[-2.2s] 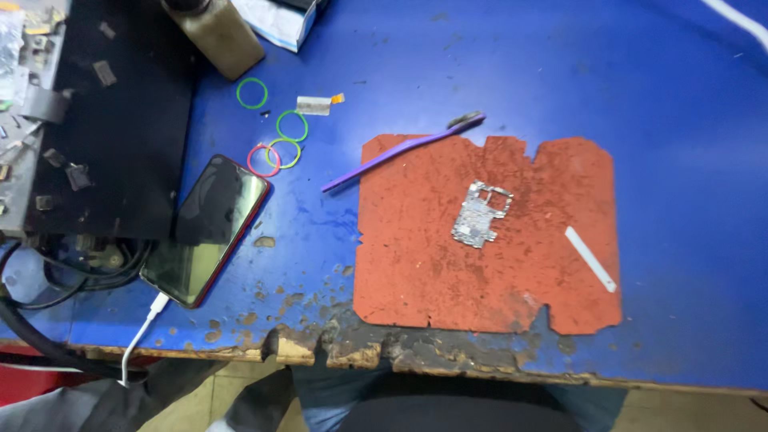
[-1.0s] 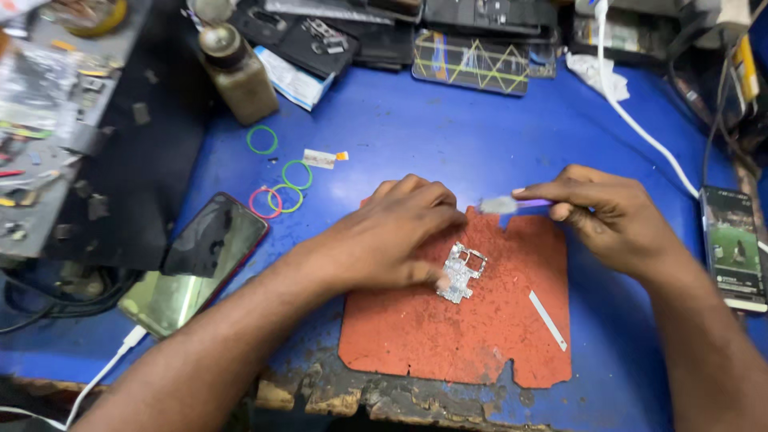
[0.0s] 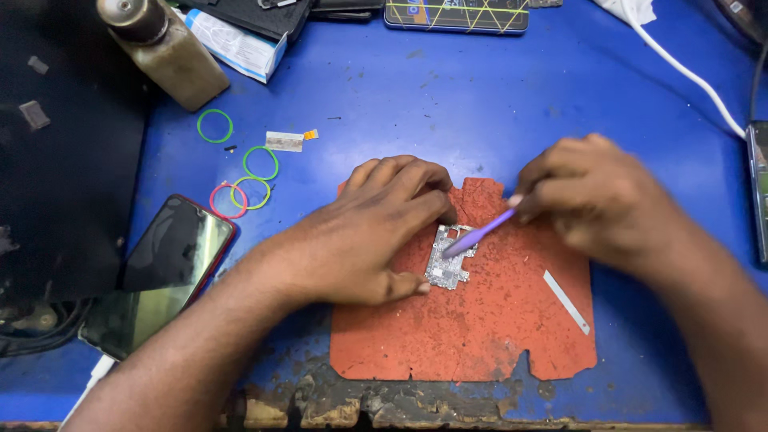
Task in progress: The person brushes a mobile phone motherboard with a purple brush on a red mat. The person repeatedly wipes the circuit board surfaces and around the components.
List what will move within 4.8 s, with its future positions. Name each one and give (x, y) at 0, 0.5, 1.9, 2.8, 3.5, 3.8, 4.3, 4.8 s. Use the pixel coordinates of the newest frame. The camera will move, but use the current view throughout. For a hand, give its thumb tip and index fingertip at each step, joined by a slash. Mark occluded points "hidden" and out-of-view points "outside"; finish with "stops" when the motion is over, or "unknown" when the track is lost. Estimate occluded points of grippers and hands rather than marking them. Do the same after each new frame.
purple toothbrush: (506, 216) (511, 212) (506, 222) (503, 233) (508, 223) (511, 223) (480, 257) (500, 224)
left hand: (418, 287)/(447, 215) (427, 246)/(443, 225) (424, 242)/(445, 223) (427, 240)/(445, 222) stops
right hand: (525, 221)/(520, 224) (529, 217)/(517, 219) (527, 216)/(517, 223) (528, 229)/(517, 227) (533, 222)/(514, 222) (533, 225)/(520, 224) (518, 236)/(505, 240) (522, 229)/(510, 228)

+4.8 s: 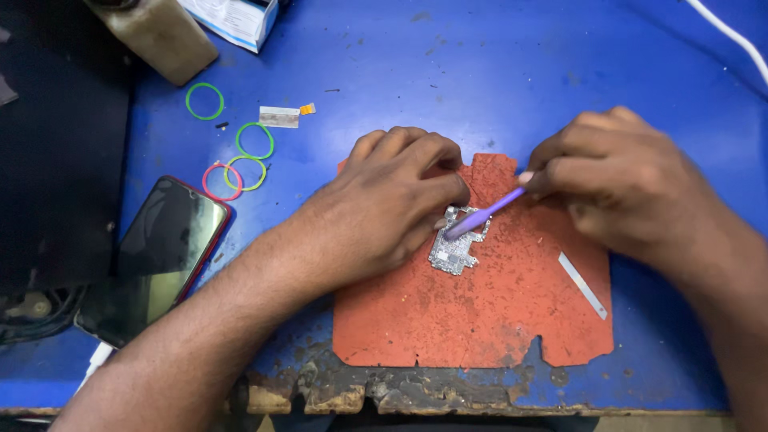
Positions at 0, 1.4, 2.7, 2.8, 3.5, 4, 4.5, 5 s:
purple toothbrush: (512, 196) (678, 95) (731, 47) (701, 54) (706, 81) (512, 214) (496, 215) (513, 186)
left hand: (442, 216)/(458, 198) (440, 215)/(461, 193) (442, 216)/(461, 191) (441, 213)/(461, 189) (440, 215)/(458, 194) (421, 212)/(462, 194) stops
right hand: (542, 203)/(529, 202) (625, 89)/(649, 79) (703, 48)/(709, 27) (690, 52)/(697, 42) (732, 62)/(700, 67) (538, 201)/(529, 195) (533, 186)/(524, 191) (541, 175)/(531, 190)

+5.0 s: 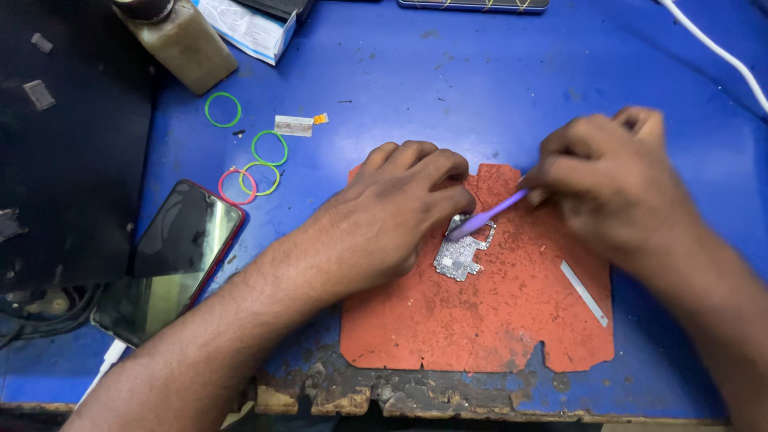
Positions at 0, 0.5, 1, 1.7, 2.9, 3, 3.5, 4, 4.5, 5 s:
purple toothbrush: (514, 199) (512, 213) (583, 168) (714, 83) (507, 215) (518, 198) (484, 229) (496, 213) (515, 198) (483, 229)
right hand: (540, 189)/(531, 203) (533, 202)/(525, 214) (576, 170)/(562, 175) (605, 162)/(595, 157) (518, 210)/(527, 201) (526, 202)/(531, 188) (511, 216)/(507, 205) (527, 204)/(515, 197) (528, 201)/(525, 190) (516, 208)/(526, 202)

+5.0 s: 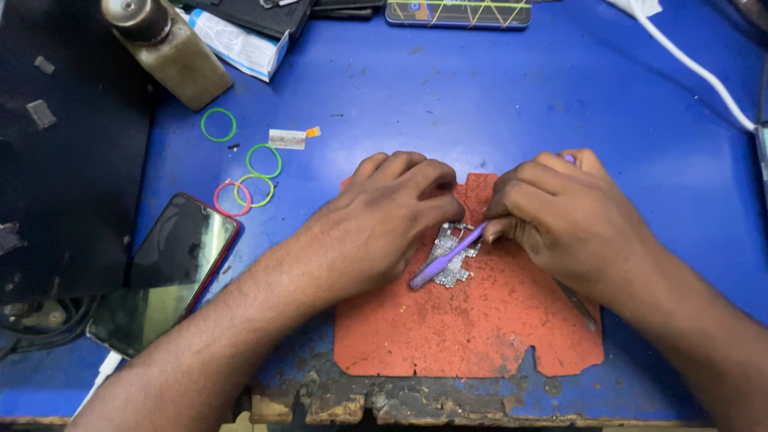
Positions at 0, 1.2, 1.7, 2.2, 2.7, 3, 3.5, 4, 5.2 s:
purple toothbrush: (475, 234) (491, 222) (508, 210) (485, 243) (509, 211) (507, 212) (487, 234) (502, 206) (489, 208)

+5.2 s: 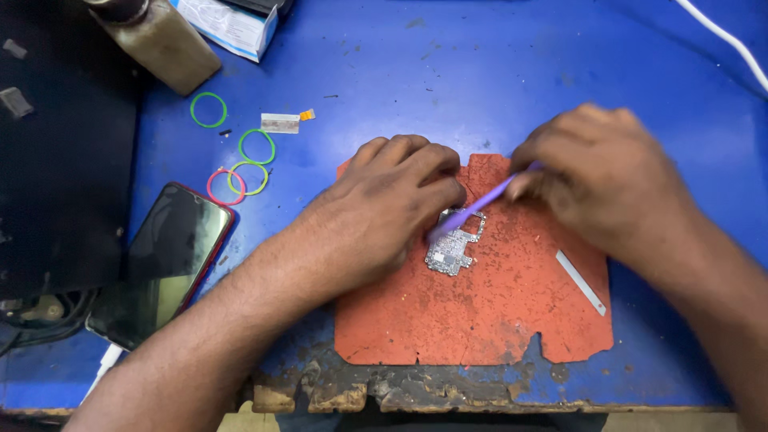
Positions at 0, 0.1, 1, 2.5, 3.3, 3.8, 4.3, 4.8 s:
purple toothbrush: (496, 192) (492, 194) (487, 219) (493, 227) (510, 202) (482, 230) (505, 192) (487, 231)
right hand: (509, 197)/(516, 179) (509, 193)/(520, 173) (513, 206)/(518, 185) (524, 214)/(520, 194) (523, 200)/(524, 186) (519, 209)/(514, 190) (520, 197)/(521, 178) (527, 216)/(513, 199)

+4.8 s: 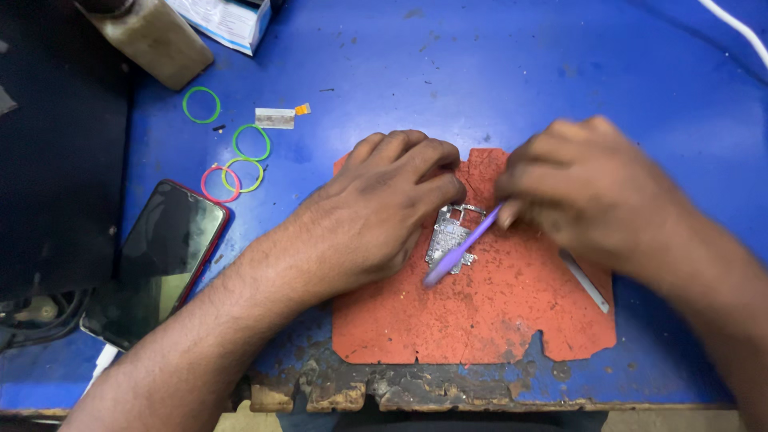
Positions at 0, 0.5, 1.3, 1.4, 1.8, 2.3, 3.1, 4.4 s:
purple toothbrush: (486, 223) (512, 190) (489, 225) (508, 199) (519, 188) (491, 229) (502, 195) (501, 189)
right hand: (527, 207)/(513, 190) (533, 190)/(528, 171) (531, 202)/(521, 186) (534, 196)/(528, 178) (535, 192)/(532, 173) (526, 208)/(523, 199) (520, 196)/(525, 183) (537, 174)/(535, 180)

